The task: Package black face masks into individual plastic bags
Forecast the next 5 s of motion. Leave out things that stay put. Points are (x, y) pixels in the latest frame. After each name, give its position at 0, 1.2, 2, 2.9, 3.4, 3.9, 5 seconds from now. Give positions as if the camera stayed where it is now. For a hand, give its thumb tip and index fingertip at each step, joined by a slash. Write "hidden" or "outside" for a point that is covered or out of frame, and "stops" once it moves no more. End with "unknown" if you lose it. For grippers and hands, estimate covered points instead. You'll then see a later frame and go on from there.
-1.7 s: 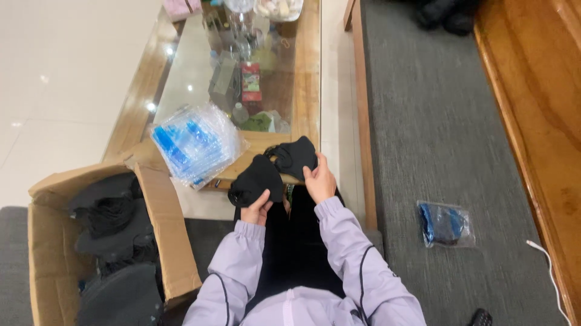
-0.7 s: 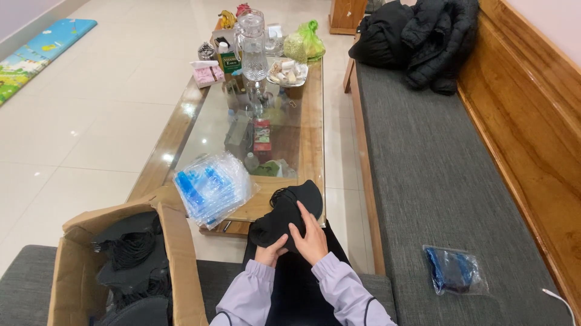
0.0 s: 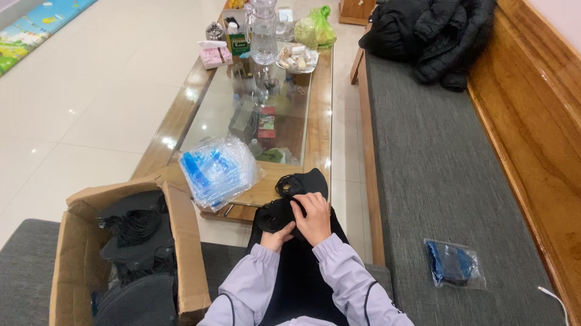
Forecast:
stack of black face masks: (276, 216) (263, 209) (274, 212) (277, 215) (281, 216) (280, 218) (275, 219)
left hand: (298, 221)/(282, 212) (274, 215)/(268, 211) (288, 219)/(271, 209) (289, 218)/(272, 210) (292, 229)/(285, 215) (291, 231)/(284, 219) (296, 226)/(280, 217)
right hand: (292, 202)/(293, 199) (317, 200)/(317, 199) (309, 203)/(310, 193) (309, 201)/(311, 192) (299, 221)/(307, 202) (297, 225)/(307, 203) (294, 225)/(300, 227)

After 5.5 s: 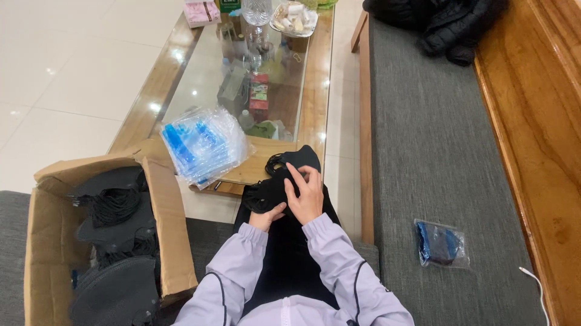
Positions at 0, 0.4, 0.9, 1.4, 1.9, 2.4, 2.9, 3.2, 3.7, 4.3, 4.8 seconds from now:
stack of black face masks: (267, 195) (266, 195) (264, 195) (263, 185) (261, 182) (265, 185) (268, 187) (265, 193) (258, 191) (255, 188) (261, 185)
black face mask: hidden hidden (281, 182) (303, 153) (299, 161) (297, 162) (297, 162) (297, 162) (297, 162) hidden hidden
black face mask: hidden hidden hidden hidden hidden hidden hidden hidden (274, 176) (298, 163) (297, 163)
left hand: (290, 203)/(273, 190) (289, 202)/(275, 191) (284, 200)/(273, 190) (272, 195)/(266, 196) (270, 192)/(263, 190) (274, 196)/(267, 184) (278, 200)/(272, 187) (280, 202)/(272, 189) (277, 200)/(270, 188) (269, 196)/(263, 201) (277, 198)/(269, 195)
right hand: (287, 180)/(289, 165) (288, 189)/(286, 185) (298, 182)/(299, 176) (316, 166)/(316, 167) (310, 170)/(319, 165) (285, 186)/(294, 173) (284, 193)/(292, 174) (288, 189)/(286, 177) (282, 196)/(282, 190) (308, 173)/(310, 171) (307, 174)/(318, 161)

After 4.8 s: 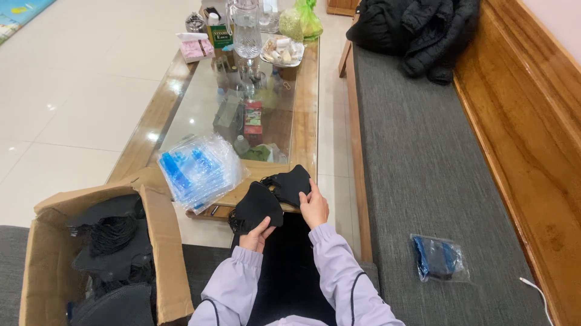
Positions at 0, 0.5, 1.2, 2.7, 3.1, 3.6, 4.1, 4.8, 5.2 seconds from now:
stack of black face masks: (258, 207) (263, 209) (263, 212) (256, 215) (257, 212) (254, 208) (260, 207) (269, 205) (270, 209)
black face mask: hidden hidden hidden (271, 199) (271, 194) (292, 184) stops
right hand: (301, 194)/(311, 181) (300, 193)/(304, 181) (276, 217)/(282, 196) (278, 217)/(277, 213) (287, 201)/(281, 197) (302, 192)/(309, 184) (301, 193)/(307, 181) (279, 206)/(286, 184) (279, 213)/(291, 190)

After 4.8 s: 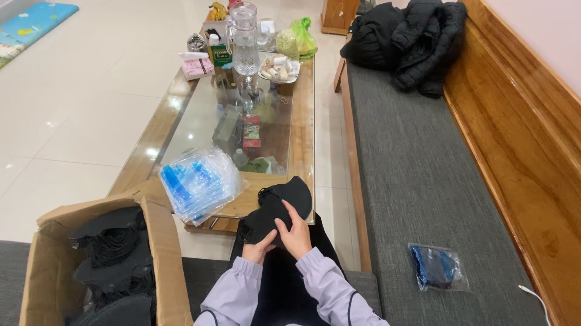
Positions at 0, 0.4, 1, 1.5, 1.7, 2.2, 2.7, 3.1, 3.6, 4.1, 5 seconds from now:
stack of black face masks: (267, 219) (268, 222) (267, 222) (265, 224) (264, 228) (263, 230) (253, 227) (256, 230) (250, 221) (255, 221) (266, 225)
black face mask: hidden hidden hidden hidden hidden hidden (265, 214) (263, 213) (288, 194) stops
left hand: (279, 230)/(265, 222) (281, 231)/(269, 223) (277, 233)/(270, 223) (276, 234)/(270, 225) (277, 237)/(271, 227) (278, 237)/(274, 229) (271, 230)/(265, 219) (276, 229)/(266, 222) (261, 226)/(253, 222) (267, 228)/(257, 220) (273, 232)/(266, 223)
right hand: (277, 219)/(283, 197) (277, 226)/(289, 204) (279, 228)/(288, 210) (275, 226)/(287, 204) (276, 219)/(279, 200) (276, 218)/(279, 206) (272, 236)/(269, 230) (281, 226)/(273, 221) (299, 205)/(305, 199) (299, 204)/(307, 192) (293, 210)/(296, 198)

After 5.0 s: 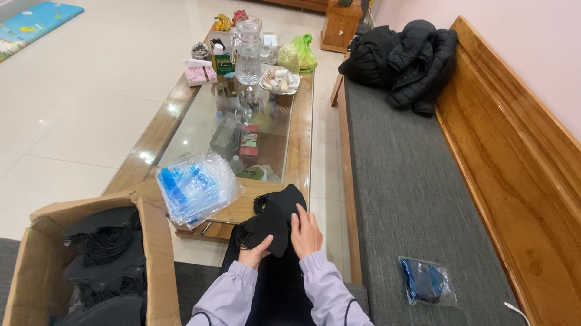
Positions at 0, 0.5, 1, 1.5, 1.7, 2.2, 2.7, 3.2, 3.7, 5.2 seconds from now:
stack of black face masks: (265, 230) (266, 230) (263, 234) (252, 230) (251, 230) (254, 233) (252, 227) (258, 231) (260, 229) (267, 233)
black face mask: hidden hidden hidden (265, 215) (267, 215) (271, 212) (289, 203) stops
left hand: (272, 237)/(265, 228) (273, 242)/(269, 232) (275, 243)/(270, 235) (267, 235)/(258, 228) (269, 238)/(263, 227) (270, 236)/(253, 227) (263, 236)/(248, 229) (269, 237)/(252, 229) (269, 239)/(254, 226) (275, 244)/(271, 233)
right hand: (294, 215)/(297, 204) (280, 232)/(288, 214) (282, 219)/(278, 212) (272, 235)/(272, 230) (274, 235)/(273, 230) (287, 219)/(290, 213) (295, 215)/(301, 210) (295, 217)/(303, 203) (296, 215)/(302, 202) (281, 233)/(290, 213)

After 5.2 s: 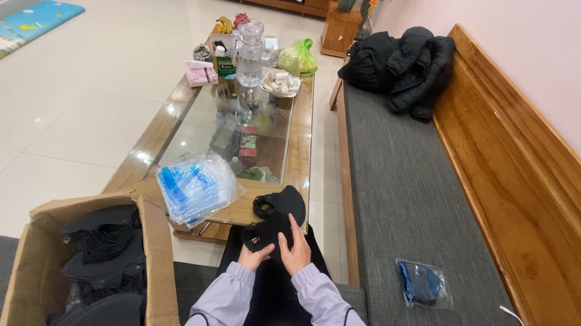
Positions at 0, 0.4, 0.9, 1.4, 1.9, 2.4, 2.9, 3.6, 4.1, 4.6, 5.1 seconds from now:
stack of black face masks: (267, 234) (265, 236) (261, 234) (253, 234) (258, 232) (250, 228) (256, 228) (261, 230) (263, 237) (262, 236) (254, 229)
black face mask: hidden hidden hidden (270, 219) (288, 198) stops
left hand: (274, 245)/(270, 235) (275, 246)/(272, 238) (272, 243)/(267, 234) (270, 241)/(262, 231) (269, 238)/(255, 228) (258, 237)/(254, 236) (266, 235)/(257, 226) (269, 240)/(264, 229) (273, 246)/(271, 237) (273, 246)/(271, 238) (266, 239)/(261, 230)
right hand: (281, 234)/(290, 214) (282, 228)/(281, 212) (276, 237)/(276, 231) (279, 236)/(277, 231) (294, 214)/(293, 212) (298, 216)/(304, 210) (296, 216)/(301, 205) (278, 230)/(281, 217) (279, 223)/(279, 208) (279, 223)/(280, 219) (272, 236)/(273, 228)

